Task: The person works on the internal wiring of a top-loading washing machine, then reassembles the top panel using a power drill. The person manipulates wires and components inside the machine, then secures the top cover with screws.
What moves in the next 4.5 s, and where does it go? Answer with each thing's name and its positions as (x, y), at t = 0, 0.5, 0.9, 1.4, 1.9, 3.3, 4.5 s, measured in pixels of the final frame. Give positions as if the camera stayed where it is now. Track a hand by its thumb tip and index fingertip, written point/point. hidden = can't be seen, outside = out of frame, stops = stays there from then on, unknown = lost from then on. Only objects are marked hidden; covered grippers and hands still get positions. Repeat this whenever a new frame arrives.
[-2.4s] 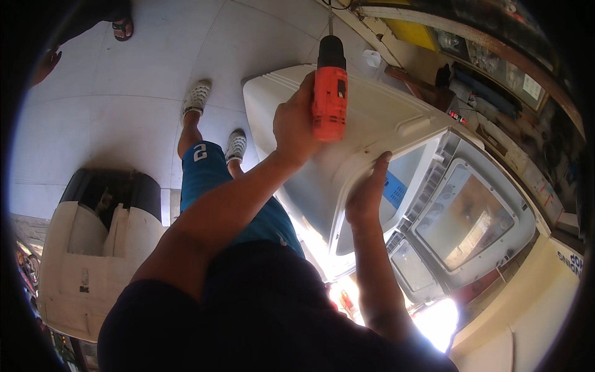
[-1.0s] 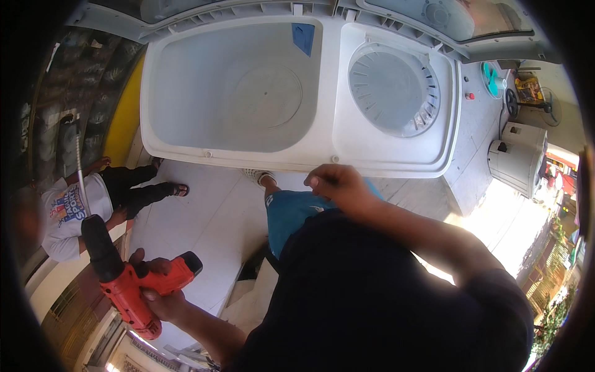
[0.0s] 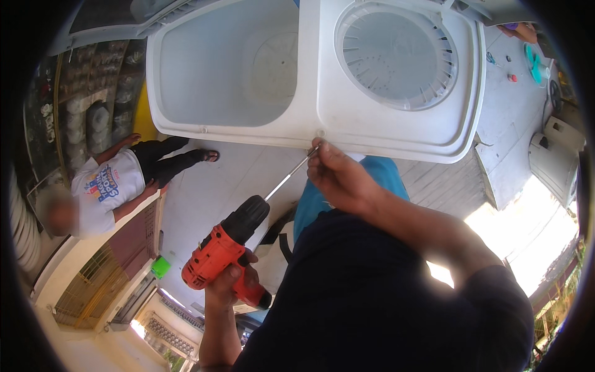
orange cordless drill: (223, 251) (243, 246) (253, 214) (235, 194) (154, 265) (122, 195) (120, 168)
left hand: (238, 271)/(229, 232) (253, 255)/(241, 196) (259, 228)/(261, 154) (264, 228)/(239, 167) (182, 290)/(156, 241) (129, 210)/(136, 197) (130, 180)/(131, 136)
right hand: (323, 144)/(313, 145) (320, 136)/(309, 136) (319, 134)/(305, 133) (323, 153)/(307, 152) (277, 133)/(267, 146) (195, 121)/(192, 125) (201, 128)/(193, 128)

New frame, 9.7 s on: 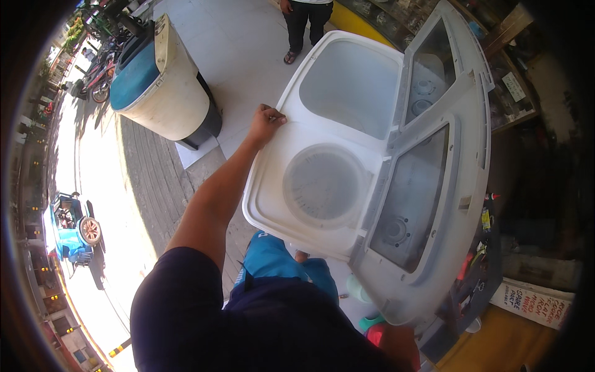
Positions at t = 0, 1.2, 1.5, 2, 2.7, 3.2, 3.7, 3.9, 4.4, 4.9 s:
white twin-tub washing machine: (339, 144) (339, 144) (339, 144) (339, 144) (339, 144) (341, 113) stops
small gray windowed spin-tub lid: (418, 200) (418, 200) (418, 200) (418, 200) (418, 200) (418, 200) (418, 200) (418, 200) (315, 101) (304, 120)
large gray windowed wash-tub lid: (435, 70) (435, 70) (435, 70) (435, 70) (435, 70) (435, 70) (435, 70) (435, 70) (435, 70) (410, 46)
small white screw cap: hidden (331, 157) (331, 83) (326, 66) hidden hidden hidden hidden hidden hidden
left hand: (284, 120)/(281, 118) (285, 111)/(284, 103) (299, 128)/(287, 106) (301, 131)/(290, 111) (296, 119)/(288, 106) (250, 137)/(248, 121) (254, 126)/(248, 101) (298, 189)/(301, 123) (244, 113)/(232, 109) (247, 133)/(235, 144)
right hand: (428, 286)/(430, 279) (329, 159)/(335, 155) (330, 80)/(333, 81) (324, 65)/(327, 66) (341, 67)/(338, 73) (301, 182)/(304, 180) (330, 231)/(334, 228) (362, 241)/(364, 239) (429, 232)/(431, 228) (398, 23)/(433, 3)

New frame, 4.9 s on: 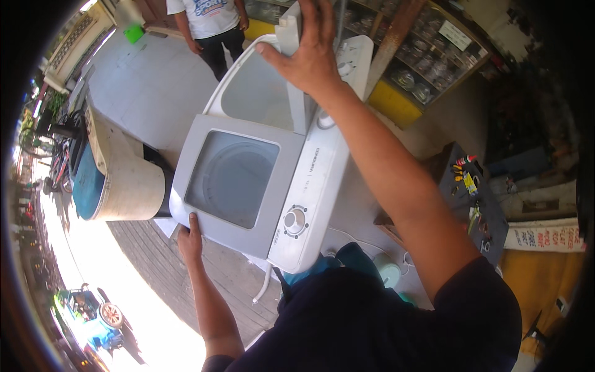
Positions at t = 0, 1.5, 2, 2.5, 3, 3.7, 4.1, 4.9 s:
white twin-tub washing machine: (274, 158) (265, 147) (257, 150) stops
small gray windowed spin-tub lid: (234, 181) (183, 168) (183, 168) (183, 168) (183, 168) (183, 168) (183, 168) hidden
large gray windowed wash-tub lid: (299, 60) (265, 78) (265, 78) (265, 78) (265, 78) (265, 78) (265, 78) hidden
black rubber drive belt: (343, 94) (343, 94) (343, 94) (339, 92) (338, 92) (393, 180) (363, 189) hidden
left hand: (192, 214)/(189, 222) (219, 268)/(208, 271) (196, 281)/(184, 295) (239, 198)/(225, 221) (245, 220)/(232, 233) (398, 199)/(384, 171) (367, 230)/(351, 215) (298, 187)/(293, 187)
right hand: (263, 49)/outside (345, 60)/(345, 57) (364, 72)/(363, 74) (337, 109)/(336, 109) (342, 99)/(343, 97) (406, 155)/(411, 151) (369, 149)/(371, 155) (299, 178)/(297, 174)

